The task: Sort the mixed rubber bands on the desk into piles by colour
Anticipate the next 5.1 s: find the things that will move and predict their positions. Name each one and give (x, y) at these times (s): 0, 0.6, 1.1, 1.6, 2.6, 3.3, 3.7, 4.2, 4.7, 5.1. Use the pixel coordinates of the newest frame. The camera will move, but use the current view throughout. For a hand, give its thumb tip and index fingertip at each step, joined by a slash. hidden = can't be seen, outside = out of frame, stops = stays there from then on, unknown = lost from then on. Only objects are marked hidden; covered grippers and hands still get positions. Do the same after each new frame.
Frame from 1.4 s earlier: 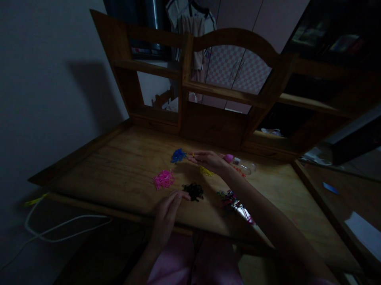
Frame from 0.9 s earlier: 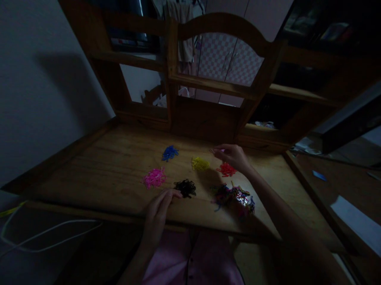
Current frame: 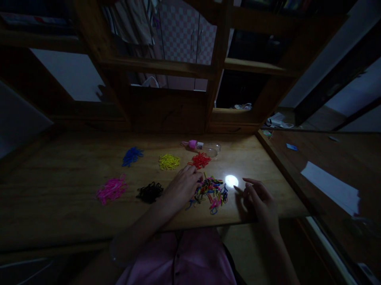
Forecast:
small bunch of pink rubber bands: hidden hidden (203, 176) (197, 182) (190, 194) (189, 195) (190, 198) (187, 201) stops
left hand: (201, 182)/(203, 183) (204, 179)/(204, 180) (204, 177)/(202, 178) (197, 182)/(201, 174) (187, 186)/(196, 184) (187, 189)/(195, 186) (186, 192)/(195, 189) (185, 194)/(191, 189) stops
right hand: (249, 185)/(246, 180) (250, 185)/(246, 181) (224, 203)/(221, 203) (220, 202)/(221, 202) (231, 193)/(228, 193) (222, 193)/(221, 195) (225, 194)/(222, 190) (219, 199)/(216, 200) (222, 194)/(219, 195) (221, 198)/(216, 201)

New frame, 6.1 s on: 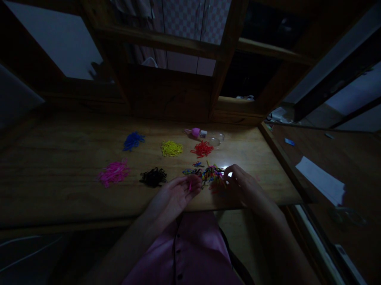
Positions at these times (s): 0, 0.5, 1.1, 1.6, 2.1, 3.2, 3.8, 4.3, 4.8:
small bunch of pink rubber bands: (191, 185) (202, 191) (162, 147) (81, 163) hidden hidden hidden hidden hidden
left hand: (189, 180)/(195, 176) (202, 183)/(210, 178) (153, 138)/(163, 134) (65, 161)/(76, 150) (110, 156)/(122, 154) (201, 173)/(204, 169) (205, 177)/(207, 174) (204, 176)/(207, 172) (202, 173)/(202, 171)
right hand: (228, 179)/(225, 179) (218, 188)/(205, 183) (240, 181)/(233, 174) (239, 180)/(232, 175) (254, 172)/(249, 168) (245, 172)/(240, 169) (223, 179)/(220, 171) (224, 174)/(222, 174) (226, 166)/(223, 167)

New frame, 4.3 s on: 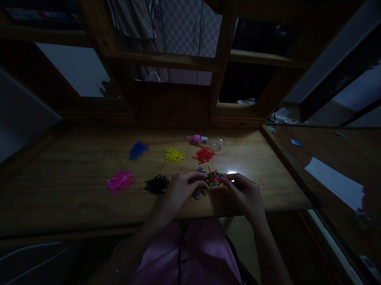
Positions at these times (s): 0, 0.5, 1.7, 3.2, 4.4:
small bunch of black rubber bands: hidden (199, 185) (182, 180) (145, 183) hidden
left hand: (205, 182)/(208, 177) (202, 179)/(202, 177) (176, 176)/(181, 172) (138, 183)/(141, 169) (196, 205)/(199, 209)
right hand: (224, 179)/(223, 179) (226, 171)/(224, 172) (218, 174)/(217, 174) (228, 174)/(231, 172) (217, 197)/(217, 197)

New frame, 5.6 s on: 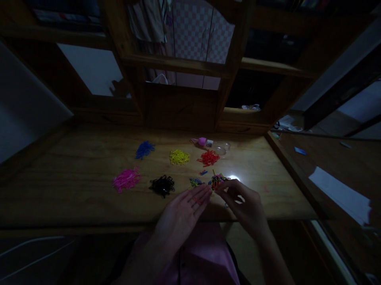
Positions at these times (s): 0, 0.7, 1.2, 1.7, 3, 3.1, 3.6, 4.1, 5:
few red rubber bands: (210, 188) (200, 154) hidden hidden hidden hidden hidden hidden hidden
small bunch of blue rubber bands: hidden hidden hidden hidden hidden hidden (192, 193) (185, 196) (200, 194)
left hand: (192, 194)/(204, 186) (196, 149)/(206, 149) (203, 171)/(202, 170) (205, 171)/(203, 174) (204, 175)/(205, 168) (203, 180)/(205, 175) (195, 187)/(201, 185) (187, 187)/(191, 185) (201, 186)/(210, 181)
right hand: (220, 191)/(219, 190) (249, 187)/(244, 185) (248, 189)/(244, 190) (245, 191)/(241, 192) (238, 188)/(237, 187) (237, 189)/(237, 187) (244, 185)/(242, 186) (234, 186)/(229, 185) (230, 180)/(228, 179)

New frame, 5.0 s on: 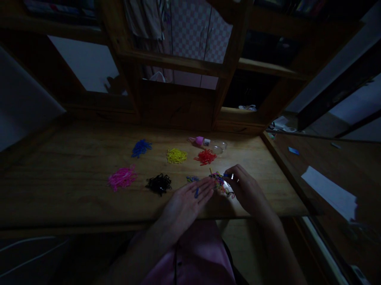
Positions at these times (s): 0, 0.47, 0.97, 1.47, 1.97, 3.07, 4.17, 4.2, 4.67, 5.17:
left hand: (197, 184)/(207, 180) (191, 180)/(195, 175) unknown
right hand: (227, 178)/(224, 177) (228, 180)/(219, 174) (247, 184)/(242, 181) (245, 192)/(241, 188) (229, 201)/(223, 201) (229, 197)/(223, 190) (221, 195)/(217, 189) (220, 194)/(216, 189) (220, 191)/(215, 185) (211, 196)/(212, 187)

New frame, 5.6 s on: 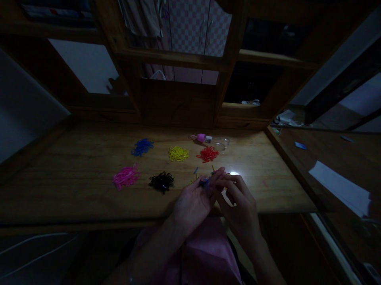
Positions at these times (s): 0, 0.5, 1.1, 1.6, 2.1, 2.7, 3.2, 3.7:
small bunch of blue rubber bands: (205, 184) (203, 187) (200, 176) (197, 167) (188, 184) (190, 185) (193, 186) (195, 197)
left hand: (205, 178)/(217, 169) (206, 179)/(213, 171) (201, 162)/(196, 165) (202, 163)/(197, 170) (195, 175)/(199, 173) (188, 170)/(189, 167) (199, 179)/(195, 183) (199, 188)/(200, 181)
right hand: (218, 190)/(214, 185) (214, 191)/(213, 191) (235, 190)/(236, 189) (238, 191)/(239, 190) (232, 190)/(234, 189) (232, 192)/(233, 191) (229, 190)/(230, 188) (229, 189)/(230, 189)

